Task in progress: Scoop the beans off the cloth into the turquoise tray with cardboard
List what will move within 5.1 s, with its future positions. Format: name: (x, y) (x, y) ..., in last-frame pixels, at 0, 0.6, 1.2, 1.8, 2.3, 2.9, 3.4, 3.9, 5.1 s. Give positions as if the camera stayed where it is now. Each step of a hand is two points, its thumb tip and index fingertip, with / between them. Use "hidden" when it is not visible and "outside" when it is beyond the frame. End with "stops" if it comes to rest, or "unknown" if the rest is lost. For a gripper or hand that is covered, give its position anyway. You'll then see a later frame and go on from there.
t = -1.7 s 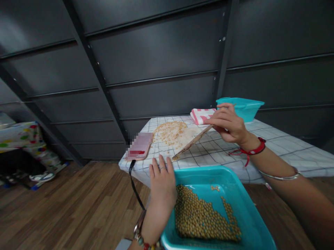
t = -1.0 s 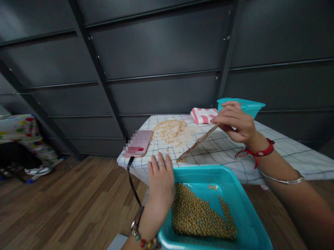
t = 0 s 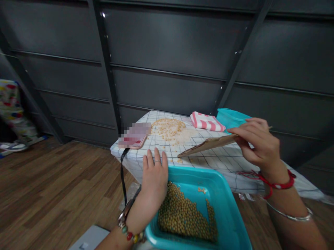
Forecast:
brown cardboard piece: (217, 144) (232, 149) (238, 147) (219, 148) (225, 150) (221, 148) (225, 152) (232, 158) (224, 157)
right hand: (240, 138)/(227, 133) (254, 144)/(241, 136) (266, 144)/(250, 133) (240, 144)/(228, 139) (246, 146)/(235, 142) (244, 144)/(233, 141) (249, 148)/(235, 143) (257, 153)/(241, 144) (251, 154)/(232, 145)

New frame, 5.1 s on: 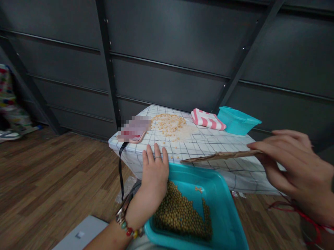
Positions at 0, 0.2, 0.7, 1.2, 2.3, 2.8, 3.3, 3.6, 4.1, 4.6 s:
brown cardboard piece: (233, 156) (229, 152) (225, 151) (232, 158) (227, 158) (223, 155) (218, 151) (226, 146) (221, 137) (212, 139)
right hand: (261, 154)/(246, 143) (256, 150)/(238, 138) (253, 149)/(236, 143) (261, 155)/(248, 152) (259, 154)/(245, 145) (250, 153)/(232, 142) (242, 151)/(229, 147) (251, 147)/(237, 142) (243, 138)/(231, 132) (235, 139)/(222, 134)

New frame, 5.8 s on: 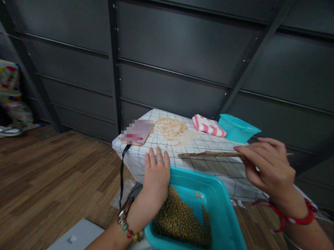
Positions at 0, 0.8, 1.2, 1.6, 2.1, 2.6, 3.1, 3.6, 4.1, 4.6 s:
brown cardboard piece: (222, 155) (236, 160) (215, 141) (214, 143) (211, 144) (216, 149) (220, 155) (225, 156) (221, 158) (228, 160)
right hand: (246, 155)/(230, 148) (264, 161)/(250, 154) (231, 141)/(220, 135) (232, 143)/(219, 137) (230, 144)/(217, 139) (239, 149)/(226, 142) (243, 154)/(229, 148) (249, 156)/(235, 149) (247, 155)/(235, 152) (255, 158)/(241, 153)

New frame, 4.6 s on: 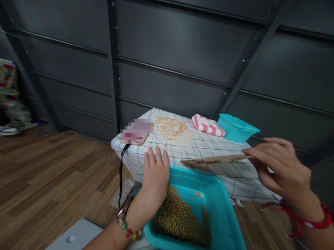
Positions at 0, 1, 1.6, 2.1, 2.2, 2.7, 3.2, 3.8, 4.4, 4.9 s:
brown cardboard piece: (228, 159) (238, 165) (220, 148) (213, 151) (213, 147) (211, 147) (213, 150) (211, 152) (211, 141) (199, 137)
right hand: (255, 157)/(241, 152) (268, 165)/(254, 159) (242, 151)/(229, 144) (234, 153)/(219, 148) (234, 151)/(221, 145) (230, 151)/(217, 145) (233, 154)/(220, 148) (231, 154)/(218, 147) (228, 144)/(217, 136) (212, 138)/(201, 133)

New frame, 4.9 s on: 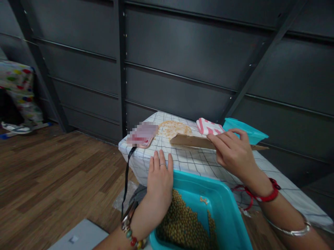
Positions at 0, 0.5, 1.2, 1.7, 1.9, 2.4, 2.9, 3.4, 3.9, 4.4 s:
brown cardboard piece: (206, 142) (209, 141) (206, 140) (209, 144) (208, 146) (215, 154) (213, 153) (219, 158) stops
right hand: (219, 144)/(208, 139) (223, 142)/(211, 137) (219, 141)/(208, 136) (225, 145)/(212, 140) (225, 147)/(212, 143) (240, 155)/(227, 150) (234, 155)/(222, 151) (244, 160)/(229, 152) stops

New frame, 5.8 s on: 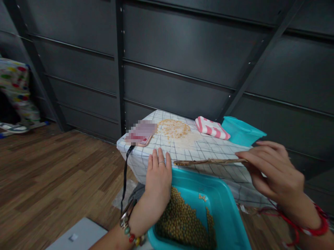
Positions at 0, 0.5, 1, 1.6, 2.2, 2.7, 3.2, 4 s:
brown cardboard piece: (222, 162) (225, 166) (243, 174) (218, 152) (215, 146) (208, 141) (219, 118) (228, 126)
left hand: (161, 170)/(167, 154) (161, 170)/(167, 154) (161, 170)/(167, 154) (160, 169)/(166, 152) (161, 168)/(165, 153) (162, 167)/(165, 152) (163, 167)/(167, 152) (168, 171)/(173, 152)
right hand: (248, 161)/(233, 154) (254, 166)/(237, 161) (275, 174)/(257, 164) (239, 156)/(224, 149) (232, 150)/(218, 144) (216, 145)/(205, 137) (229, 118)/(220, 112) (236, 124)/(226, 117)

